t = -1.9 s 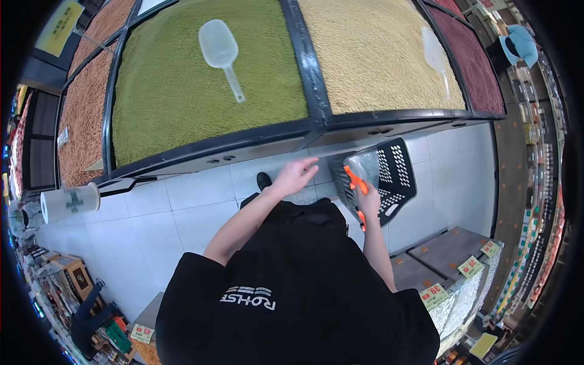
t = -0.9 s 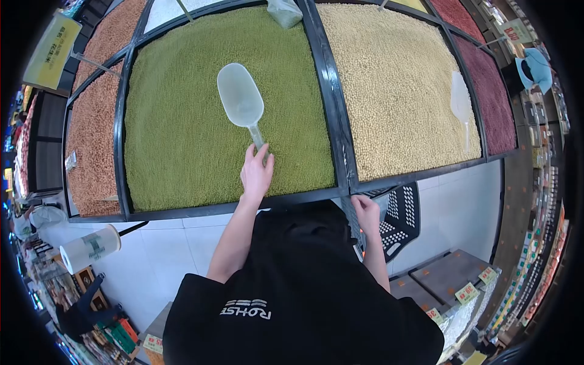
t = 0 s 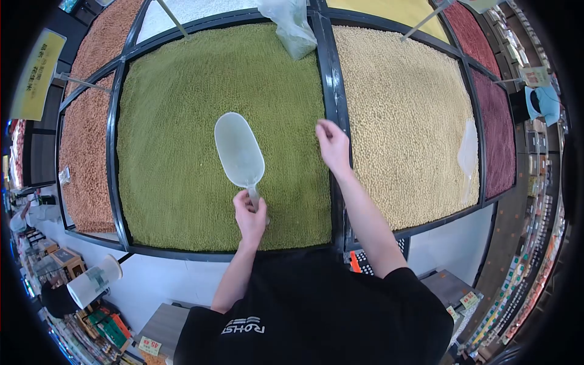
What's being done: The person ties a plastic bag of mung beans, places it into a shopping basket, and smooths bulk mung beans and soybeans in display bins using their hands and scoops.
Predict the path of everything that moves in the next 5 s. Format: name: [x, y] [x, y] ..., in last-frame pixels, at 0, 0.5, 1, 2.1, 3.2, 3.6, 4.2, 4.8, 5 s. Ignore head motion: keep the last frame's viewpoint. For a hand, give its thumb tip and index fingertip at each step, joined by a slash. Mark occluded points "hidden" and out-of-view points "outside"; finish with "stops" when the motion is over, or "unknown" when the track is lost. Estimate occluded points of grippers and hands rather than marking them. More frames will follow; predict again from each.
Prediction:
translucent plastic scoop: [241, 159] [240, 166] [222, 165] [227, 161] [223, 160] stops
clear plastic bag of mung beans: [291, 26] [290, 13] [295, 24] [290, 183] [251, 222] [251, 224] [255, 224] [258, 225] [261, 225]
left hand: [262, 200]/[247, 191] [253, 197]/[236, 189] [238, 199]/[222, 192] [270, 206]/[255, 184] [232, 227]/[239, 207] unknown
right hand: [318, 128]/[321, 122] [285, 35]/[306, 21] [304, 13]/[300, 9] [333, 218]/[327, 205] [294, 205]/[303, 187] [289, 222]/[292, 201] [300, 205]/[308, 188] [305, 207]/[304, 195] [313, 214]/[311, 201]

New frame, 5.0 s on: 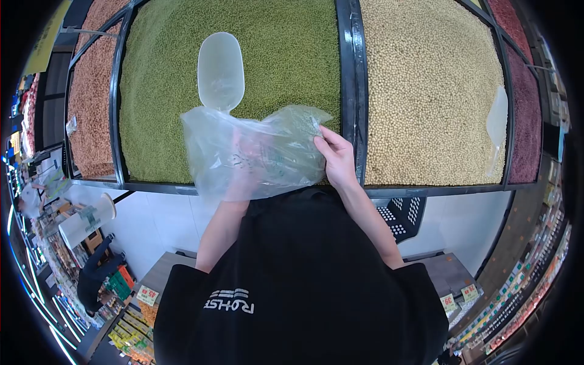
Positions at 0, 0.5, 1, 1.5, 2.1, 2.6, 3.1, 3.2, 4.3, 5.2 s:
translucent plastic scoop: [222, 80] [221, 80] [216, 82] [211, 83] [149, 97] [154, 89] [157, 89] [157, 88] [154, 87] [151, 89]
clear plastic bag of mung beans: [255, 153] [281, 131] [298, 109] [297, 108] [301, 105] [301, 105] [301, 105] [301, 105] [301, 105] [296, 111]
left hand: [230, 139]/[246, 119] [270, 113]/[284, 102] [235, 134]/[224, 125] [220, 134]/[211, 126] [159, 136]/[153, 130] [159, 131]/[152, 124] [161, 131]/[157, 123] [160, 130]/[157, 123] [159, 128]/[152, 121] [293, 144]/[294, 137]
right hand: [314, 140]/[314, 126] [336, 155]/[336, 148] [343, 159]/[345, 158] [311, 159]/[329, 132] [205, 146]/[208, 140] [188, 91]/[195, 84] [185, 87]/[185, 94] [175, 91]/[171, 98] [156, 131]/[160, 115] [345, 128]/[344, 131]

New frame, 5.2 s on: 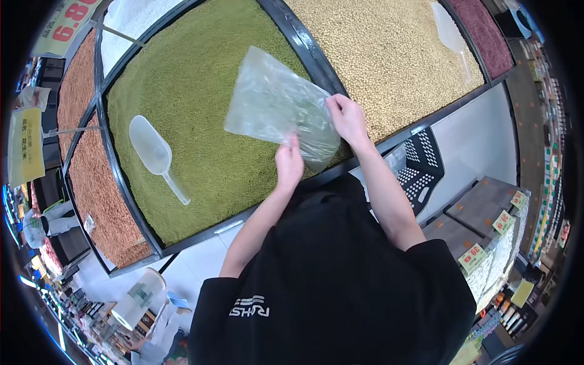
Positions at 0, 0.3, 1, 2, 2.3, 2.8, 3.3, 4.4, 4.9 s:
clear plastic bag of mung beans: [285, 109] [267, 110] [272, 126] [267, 140] [272, 137] [268, 143] [272, 150] [265, 147] [265, 147]
left hand: [296, 136]/[294, 132] [260, 137]/[270, 134] [253, 144]/[255, 141] [263, 166]/[271, 161] [271, 174]/[278, 163] [238, 145]/[247, 141] [255, 140]/[246, 127] [247, 147]/[249, 148] [248, 148]/[249, 148]
right hand: [329, 100]/[330, 104] [319, 112]/[317, 125] [309, 134]/[314, 135] [277, 129]/[274, 124] [269, 123]/[273, 117] [275, 121]/[270, 122] [276, 128]/[271, 116] [243, 99]/[246, 95] [242, 99]/[244, 96]

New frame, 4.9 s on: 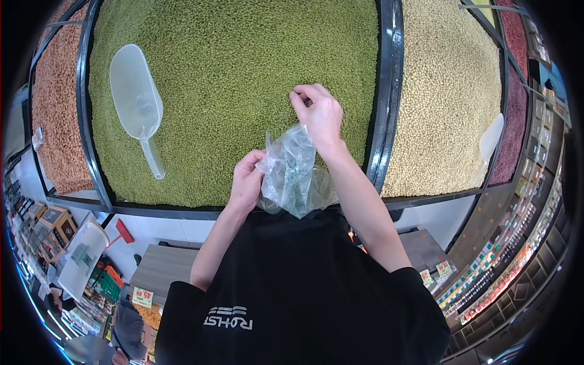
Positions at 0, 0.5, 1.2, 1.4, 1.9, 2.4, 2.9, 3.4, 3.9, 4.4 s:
clear plastic bag of mung beans: [293, 175] [294, 175] [292, 177] [295, 178] [300, 183] [301, 182] [301, 180] [303, 181] [291, 173] [300, 163]
left hand: [270, 159]/[271, 162] [269, 159]/[271, 161] [270, 160]/[272, 161] [268, 159]/[271, 154] [292, 158]/[290, 148] unknown
right hand: [294, 96]/[297, 92] [298, 133]/[302, 121] [315, 163]/[309, 148] [307, 150]/[302, 138] [309, 161]/[304, 157] [391, 127]/[393, 125] [399, 127]/[399, 121] [320, 155]/[304, 150] [300, 189]/[300, 168] [320, 160]/[317, 141]

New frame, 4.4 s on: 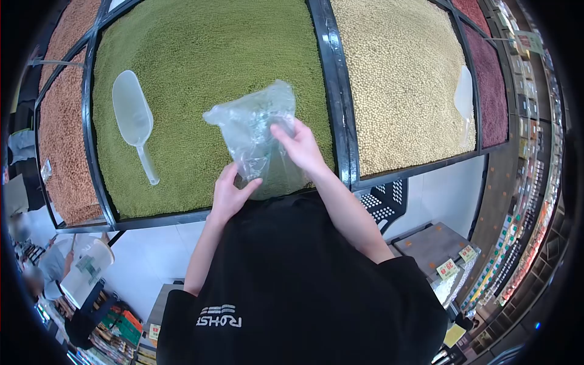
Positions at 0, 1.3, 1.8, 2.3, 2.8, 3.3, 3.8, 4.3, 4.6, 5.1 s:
clear plastic bag of mung beans: [262, 139] [266, 145] [262, 141] [266, 144] [259, 155] [254, 170] [264, 172] [261, 170] stops
left hand: [258, 181]/[244, 156] [245, 153]/[254, 153] [236, 157]/[238, 150] [248, 165]/[244, 159] [239, 162]/[247, 156] [252, 152]/[249, 139] [254, 171]/[253, 163] [251, 169]/[248, 162] [251, 169]/[248, 163] [245, 164]/[238, 154]
right hand: [273, 127]/[271, 117] [279, 153]/[276, 154] [267, 168]/[262, 160] [278, 155]/[274, 158] [271, 146]/[264, 139] [258, 163]/[251, 153] [259, 133]/[255, 134] [253, 122]/[251, 111] [250, 141]/[253, 119] [262, 129]/[258, 116]

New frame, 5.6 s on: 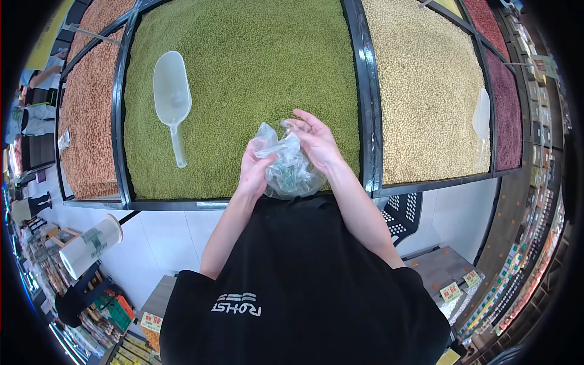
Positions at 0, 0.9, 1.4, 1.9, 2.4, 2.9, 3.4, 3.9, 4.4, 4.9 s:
left hand: [276, 155]/[269, 137] [281, 158]/[279, 140] [265, 145]/[270, 136] [259, 142]/[266, 133] [287, 180]/[276, 159] [284, 165]/[281, 154] [280, 159]/[278, 150] [279, 160]/[277, 151] stops
right hand: [293, 129]/[294, 111] [306, 118]/[303, 110] [302, 134]/[302, 120] [301, 134]/[304, 123] [307, 165]/[325, 135] [301, 166]/[303, 151] [379, 108]/[378, 106] [377, 124]/[375, 119] [381, 137]/[380, 134] [376, 123]/[376, 124]

